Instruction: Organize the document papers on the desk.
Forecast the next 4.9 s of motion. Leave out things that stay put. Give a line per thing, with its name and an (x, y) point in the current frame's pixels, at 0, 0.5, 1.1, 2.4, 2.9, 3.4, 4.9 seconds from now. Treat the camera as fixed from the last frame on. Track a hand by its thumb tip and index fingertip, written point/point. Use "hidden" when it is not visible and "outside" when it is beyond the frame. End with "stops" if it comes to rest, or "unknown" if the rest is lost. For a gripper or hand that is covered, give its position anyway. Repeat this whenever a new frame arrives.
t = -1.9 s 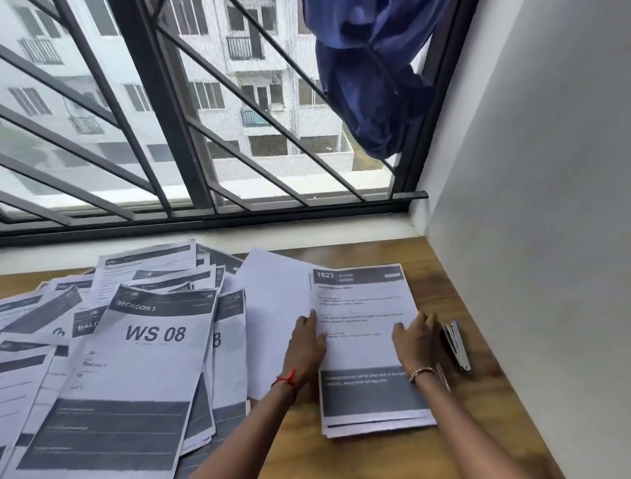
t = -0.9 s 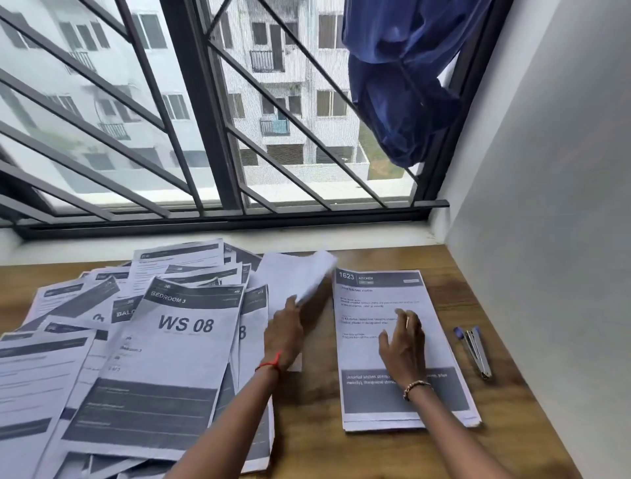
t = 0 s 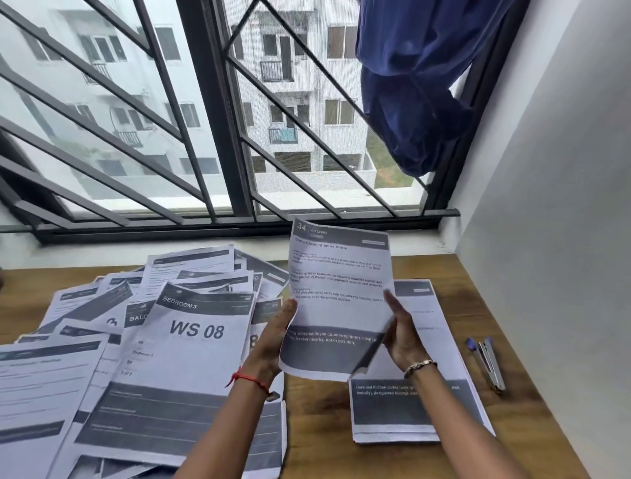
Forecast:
printed sheet numbered 34: (338, 299) (386, 334) (398, 353) (369, 343) stops
paper stack with WS 08 cover: (175, 367) (175, 367) (175, 367) (175, 367) (168, 367) (183, 373) (195, 373)
left hand: (299, 301)/(317, 301) (343, 353)/(340, 318) (364, 372)/(353, 337) (337, 365)/(318, 325) (231, 343)/(235, 324) (147, 353)/(141, 335) (155, 351)/(145, 329)
right hand: (377, 292)/(367, 301) (414, 329)/(427, 329) (421, 347)/(440, 356) (396, 345)/(410, 345) (304, 329)/(311, 332) (221, 346)/(247, 337) (250, 332)/(249, 329)

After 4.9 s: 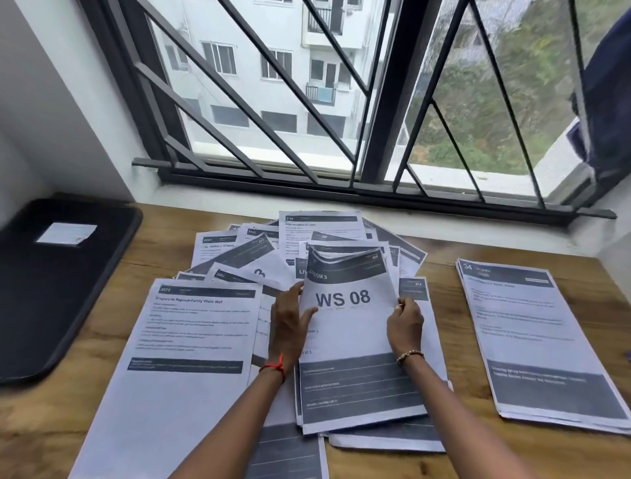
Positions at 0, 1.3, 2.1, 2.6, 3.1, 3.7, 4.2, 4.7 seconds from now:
paper stack with WS 08 cover: (353, 338) (356, 343) (363, 337) (399, 349) (396, 348) (402, 337) (396, 324) (398, 313)
instruction sheet with dark stripes: hidden hidden hidden (327, 302) (236, 318) (217, 335) stops
Kitchen WS sheet: hidden hidden hidden hidden (328, 291) (328, 291) (331, 284) (352, 252)
left hand: (313, 311)/(304, 288) (311, 311)/(298, 281) (325, 294)/(320, 273) (306, 303)/(303, 291) (185, 306)/(181, 301) (300, 283)/(294, 265) (315, 274)/(301, 256) (341, 255)/(348, 254)
right hand: (403, 307)/(397, 304) (388, 314)/(391, 303) (402, 309)/(404, 300) (444, 328)/(443, 318) (442, 326)/(441, 315) (450, 317)/(448, 306) (445, 312)/(445, 302) (446, 307)/(447, 295)

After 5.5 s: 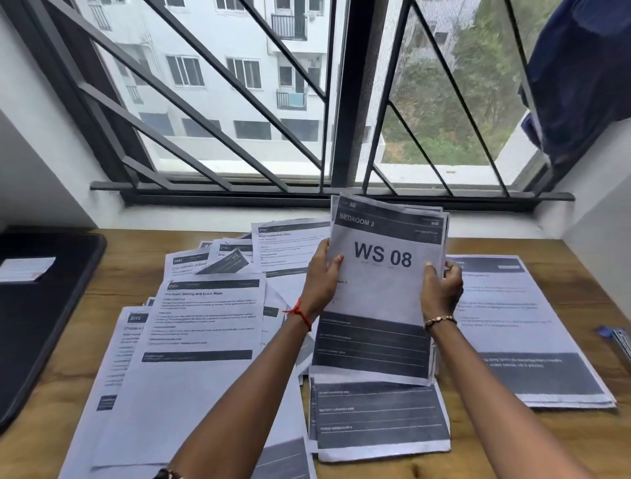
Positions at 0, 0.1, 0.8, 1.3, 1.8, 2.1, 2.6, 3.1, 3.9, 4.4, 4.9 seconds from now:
paper stack with WS 08 cover: (380, 288) (379, 284) (382, 253) (400, 333) (400, 367) (392, 362) (394, 360) (377, 324) (395, 262) (413, 322) (438, 336)
Living room WS sheet: (377, 395) (377, 395) (377, 395) (377, 395) (333, 390) (333, 386) hidden hidden hidden hidden hidden
instruction sheet with dark stripes: (289, 262) (289, 262) (289, 262) (289, 262) (289, 262) (289, 262) (289, 262) (289, 262) (289, 262) (308, 279) (303, 271)
left hand: (342, 252)/(340, 240) (341, 248)/(335, 234) (330, 252)/(327, 243) (345, 321)/(346, 307) (329, 326)/(308, 299) (344, 329)/(336, 300) (360, 336)/(361, 305) (353, 307)/(342, 283) (348, 282)/(351, 289) (350, 301)/(348, 306) (315, 345)/(323, 332)
right hand: (430, 265)/(437, 264) (432, 262)/(432, 263) (420, 256)/(426, 253) (446, 299)/(448, 290) (444, 343)/(441, 335) (432, 339)/(430, 328) (429, 335)/(424, 326) (410, 301)/(413, 294) (414, 274)/(428, 267) (444, 313)/(440, 312) (472, 333)/(474, 335)

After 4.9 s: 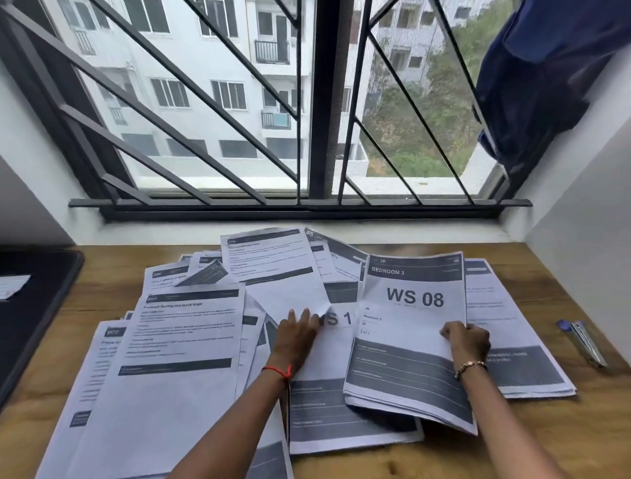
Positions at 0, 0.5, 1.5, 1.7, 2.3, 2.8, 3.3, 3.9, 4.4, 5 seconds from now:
paper stack with WS 08 cover: (411, 336) (395, 331) (360, 349) (354, 346) (354, 311) (351, 284) (357, 280) (397, 328) (416, 324) (406, 314)
Kitchen WS sheet: (330, 365) (330, 365) (340, 458) (330, 460) hidden hidden hidden hidden hidden hidden
instruction sheet with dark stripes: (278, 277) (228, 273) (228, 267) stops
instruction sheet with dark stripes: hidden (278, 285) (278, 285) (278, 285) (278, 285) (278, 285) (278, 285) (278, 285) (314, 287) (315, 299)
left hand: (295, 352)/(302, 338) (259, 328)/(260, 320) (325, 342)/(314, 311) (313, 348)/(308, 310) (318, 299)/(305, 272) (321, 285)/(307, 268) (325, 289)/(316, 279) (365, 304)/(374, 302) (341, 336)/(351, 310) (347, 325)/(346, 326)
right hand: (442, 331)/(443, 332) (423, 327)/(420, 328) (377, 333)/(376, 331) (384, 334)/(382, 336) (382, 289)/(394, 278) (382, 276)/(393, 267) (388, 286)/(398, 278) (424, 321)/(427, 317) (446, 330)/(452, 324) (434, 321)/(441, 318)

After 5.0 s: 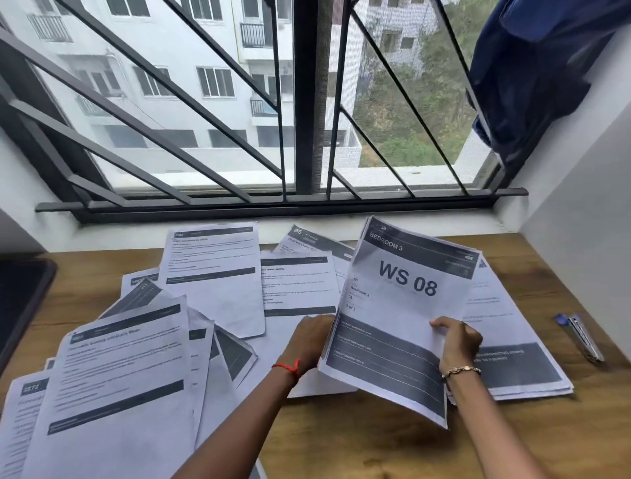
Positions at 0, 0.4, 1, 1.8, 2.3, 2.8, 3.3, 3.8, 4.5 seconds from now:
paper stack with WS 08 cover: (399, 316) (378, 314) (367, 321) (381, 332) (380, 345) (375, 344) (375, 342) (376, 336) (381, 340)
printed sheet numbered 85: (320, 249) (320, 249) (322, 226) (259, 222) (134, 387) (124, 395) stops
instruction sheet with dark stripes: (296, 316) (292, 312) (289, 307) (295, 203) (231, 365) (221, 377) stops
left hand: (337, 329)/(337, 329) (303, 275)/(292, 262) (293, 248)/(296, 256) (233, 139)/(227, 155) (209, 293)/(201, 294) (245, 299)/(237, 263) (318, 318)/(305, 304) (344, 311)/(322, 289) (337, 333)/(314, 310)
right hand: (427, 322)/(435, 319) (409, 315)/(412, 312) (397, 319)/(398, 315) (413, 326)/(417, 325) (412, 336)/(416, 334) (406, 330)/(408, 332) (403, 319)/(407, 311) (393, 312)/(414, 296) (401, 315)/(414, 300)

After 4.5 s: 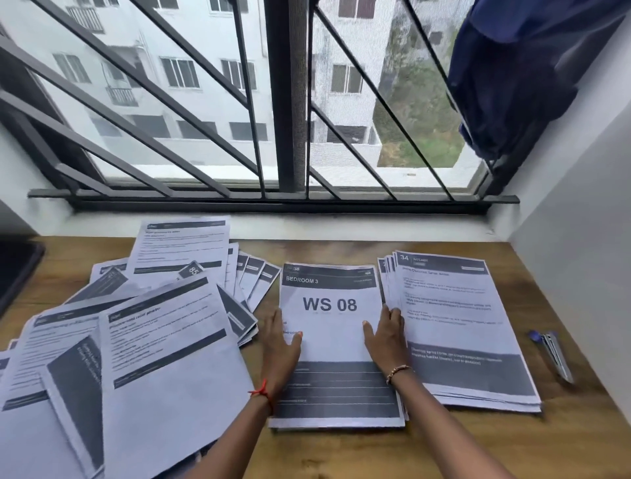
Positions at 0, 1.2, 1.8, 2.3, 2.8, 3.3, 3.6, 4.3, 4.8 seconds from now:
paper stack with WS 08 cover: (333, 343) (322, 350) stops
printed sheet numbered 85: (84, 385) (84, 385) (84, 385) (84, 385) (78, 378) (113, 362) (112, 367) (104, 362) (25, 320)
instruction sheet with dark stripes: (173, 370) (165, 369) (195, 364) (236, 360) (218, 347) (246, 308) (254, 308) (185, 356) (168, 362)
left hand: (299, 332)/(280, 308) (116, 381)/(107, 377) (139, 348)/(148, 332) (183, 338)/(187, 351) (142, 376)/(149, 376) (144, 399)/(132, 360) (140, 379)/(132, 364) (114, 365)/(107, 354) outside
right hand: (366, 319)/(383, 305) (214, 332)/(231, 320) (262, 342)/(261, 326) (302, 335)/(292, 333) (281, 315)/(270, 323) (299, 316)/(309, 312) (303, 322)/(309, 319) (255, 338)/(248, 343) (230, 338)/(230, 338)

